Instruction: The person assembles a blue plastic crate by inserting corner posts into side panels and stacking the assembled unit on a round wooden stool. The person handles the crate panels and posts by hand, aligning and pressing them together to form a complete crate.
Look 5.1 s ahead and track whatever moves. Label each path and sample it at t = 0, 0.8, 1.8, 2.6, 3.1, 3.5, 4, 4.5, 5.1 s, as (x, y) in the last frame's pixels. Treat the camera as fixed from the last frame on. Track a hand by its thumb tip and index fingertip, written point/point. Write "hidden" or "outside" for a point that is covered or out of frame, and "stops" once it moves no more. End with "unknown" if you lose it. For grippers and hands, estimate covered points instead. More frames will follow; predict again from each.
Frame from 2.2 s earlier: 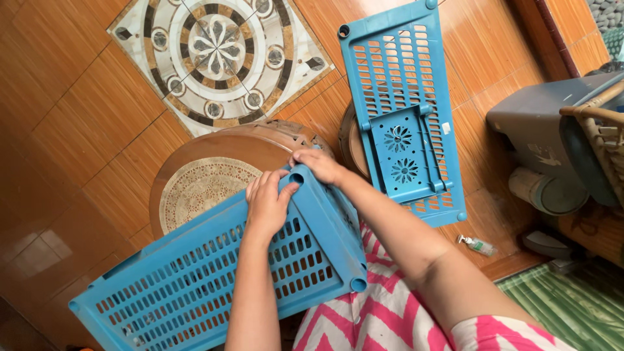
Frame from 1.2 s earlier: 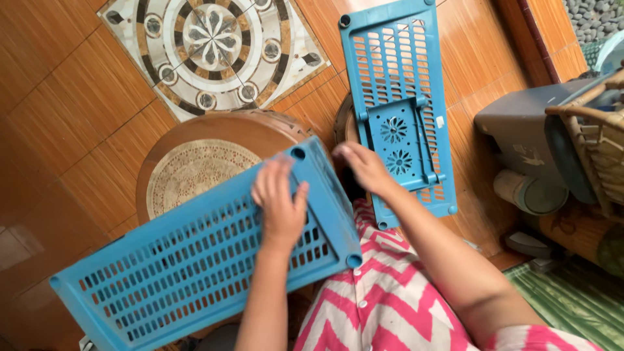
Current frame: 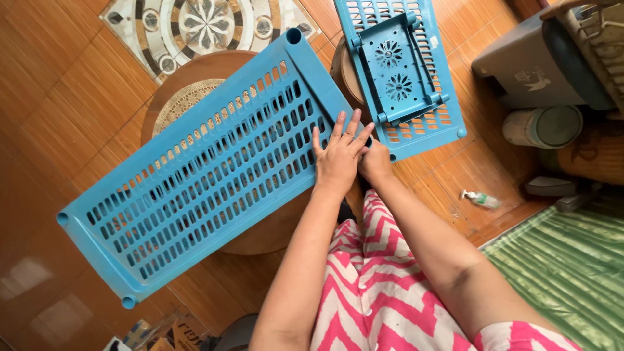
blue slotted plastic rack: (207, 171) (196, 181) (172, 225) (194, 184) (199, 181) (216, 171) (209, 196) (189, 208) (187, 211)
left hand: (363, 148)/(372, 124) (310, 195)/(308, 175) (193, 304)/(190, 295) (135, 295)/(153, 267) (135, 292)/(149, 268) (130, 292)/(144, 282) (122, 295)/(128, 285) (85, 294)/(101, 283) (78, 300)/(93, 280)
right hand: (354, 145)/(356, 136) (351, 174)/(355, 153) (202, 290)/(201, 274) (155, 298)/(119, 299) (153, 295)/(119, 296) (210, 291)/(189, 286) (258, 204)/(265, 216) (237, 188)/(240, 199) (233, 191)/(237, 202)

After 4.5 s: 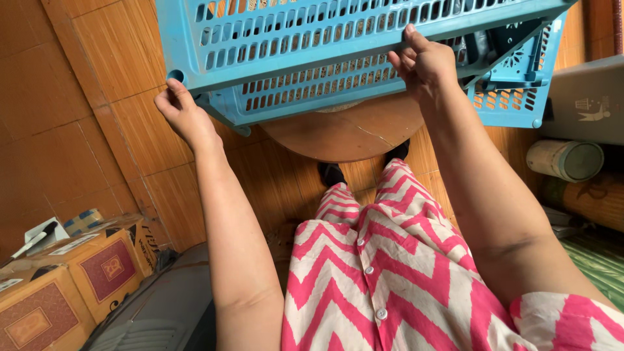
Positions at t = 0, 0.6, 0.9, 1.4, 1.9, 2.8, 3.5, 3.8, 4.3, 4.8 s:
blue slotted plastic rack: (351, 24) (353, 24) (357, 20) (365, 28) (360, 27) (342, 24) (344, 28) (347, 28) (324, 16) (343, 35)
left hand: (170, 83)/(179, 89) (168, 80)/(176, 77) (177, 92)/(182, 88) (207, 127)/(211, 130) (222, 140)/(216, 139) (237, 120)/(210, 109) (244, 123)/(228, 121) (242, 124)/(233, 116) (174, 87)/(166, 71) (160, 32)/(169, 34)
right hand: (411, 26)/(406, 41) (410, 23)/(406, 40) (412, 35)/(411, 49) (408, 69)/(408, 78) (361, 101)/(361, 105) (223, 127)/(185, 121) (223, 126)/(192, 123) (231, 134)/(192, 127) (213, 110)/(191, 88) (204, 5)/outside

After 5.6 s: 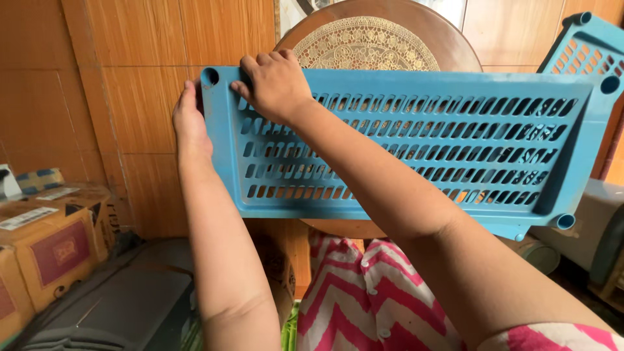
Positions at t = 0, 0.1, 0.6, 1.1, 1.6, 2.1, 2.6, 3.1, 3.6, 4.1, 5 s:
blue slotted plastic rack: (400, 151) (400, 152) (412, 174) (400, 171) (401, 151) (437, 164) (436, 156) (438, 170) stops
blue flower-pattern side panel: (539, 175) (539, 175) (539, 175) (539, 175) (539, 175) (539, 175) (539, 175) (539, 175) (539, 175) (546, 168) outside
left hand: (186, 83)/(207, 77) (187, 88)/(207, 80) (237, 89)/(252, 92) (254, 98)/(266, 111) (212, 88)/(224, 86) (372, 205)/(382, 180) (415, 220)/(424, 189) (428, 277)/(437, 262) (474, 277)/(477, 264) (501, 211)/(505, 203) outside
right hand: (233, 85)/(251, 71) (232, 87)/(251, 71) (213, 101)/(242, 100) (220, 95)/(243, 100) (223, 113)/(239, 97) (429, 204)/(443, 208) (504, 258)/(510, 245) (505, 292)/(508, 282) (526, 272)/(528, 267) (560, 248)/(558, 244) outside/(622, 255)

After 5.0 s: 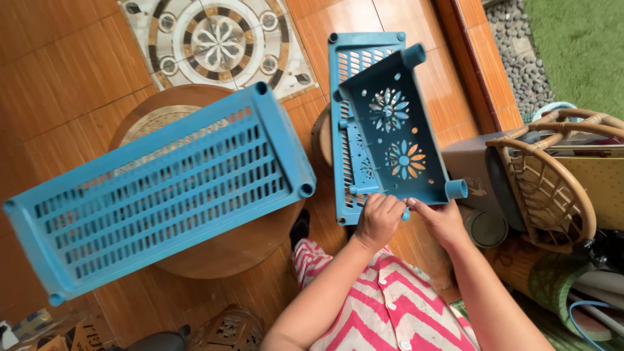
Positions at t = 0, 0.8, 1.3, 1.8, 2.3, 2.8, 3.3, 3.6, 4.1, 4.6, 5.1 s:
blue slotted plastic rack: (161, 193) (173, 195) (176, 191) (172, 189) (172, 191) (167, 191) (155, 180) (153, 178) (156, 177) (151, 177) (144, 184)
blue flower-pattern side panel: (397, 135) (334, 129) (327, 128) (291, 136) (294, 130) (279, 130) (277, 113) (273, 113) (273, 112) (275, 118) (290, 122)
left hand: (402, 204)/(400, 210) (280, 205)/(280, 189) (291, 203)/(283, 195) (292, 201)/(285, 193) (289, 204)/(282, 192) (247, 126)/(236, 101) (245, 110)/(232, 83) (243, 105)/(233, 81) (243, 104)/(234, 81) (243, 105)/(234, 81) (277, 199)/(274, 181)
right hand: (413, 202)/(414, 197) (354, 189)/(354, 183) (349, 185)/(346, 181) (323, 185)/(333, 184) (317, 206)/(337, 175) (246, 83)/(254, 34) (274, 43)/(266, 28) (270, 46)/(260, 30) (263, 51)/(254, 33) (258, 56)/(255, 41) (318, 199)/(317, 157)

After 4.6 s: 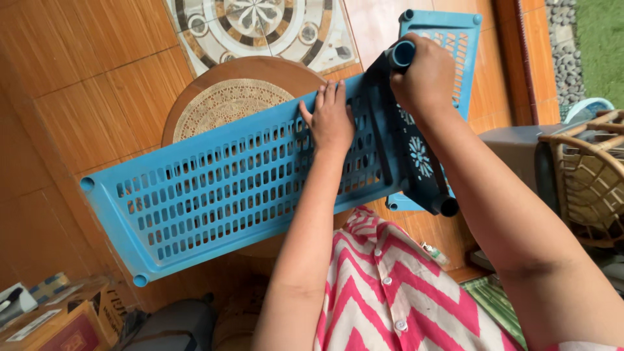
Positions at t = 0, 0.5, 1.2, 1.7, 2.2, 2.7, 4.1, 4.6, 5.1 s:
blue slotted plastic rack: (249, 179) (256, 186) (262, 182) (259, 177) (257, 183) (267, 181) (255, 185) stops
blue flower-pattern side panel: (413, 133) (422, 137) (427, 135) (414, 119) (429, 146) (429, 134) (397, 136) stops
blue flower-pattern side panel: (448, 141) (448, 141) (448, 141) (448, 141) (448, 141) (448, 141) (462, 148) (531, 192) (594, 250)
left hand: (346, 106)/(340, 79) (382, 209)/(379, 190) (375, 202)/(379, 199) (379, 196)/(384, 188) (384, 208)/(388, 194) (394, 206)/(396, 199) (440, 192)/(441, 190) (495, 231)/(498, 227) (487, 308)/(489, 295)
right hand: (399, 63)/(401, 47) (447, 218)/(453, 177) (433, 204)/(445, 186) (422, 208)/(442, 184) (449, 215)/(474, 188) (450, 201)/(457, 177) (474, 210)/(473, 209) (511, 230)/(515, 225) (563, 305)/(556, 308)

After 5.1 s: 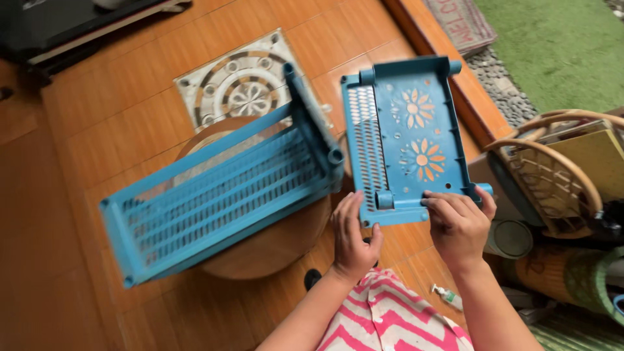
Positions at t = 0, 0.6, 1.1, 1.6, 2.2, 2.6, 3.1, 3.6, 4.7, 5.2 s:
blue slotted plastic rack: (219, 195) (219, 195) (219, 195) (219, 195) (215, 179) (208, 181) (208, 179) (218, 172) (161, 188) (183, 191)
blue flower-pattern side panel: (420, 135) (188, 187) (116, 191) (56, 223) (59, 230) (58, 229) (61, 228) (58, 225) (46, 239) (47, 238)
left hand: (376, 222)/(360, 194) (218, 265)/(181, 251) (142, 273)/(109, 266) (124, 290)/(99, 286) (150, 267)/(130, 258) (145, 267)/(128, 258) (145, 266)/(127, 257) (147, 264)/(141, 258) (13, 228)/(6, 212) (190, 263)/(196, 234)
right hand: (435, 204)/(427, 204) (229, 261)/(216, 254) (156, 256)/(147, 253) (83, 279)/(77, 276) (87, 281)/(80, 282) (87, 281)/(77, 283) (90, 280)/(78, 282) (84, 284)/(76, 282) (131, 254)/(123, 246) (210, 250)/(205, 236)

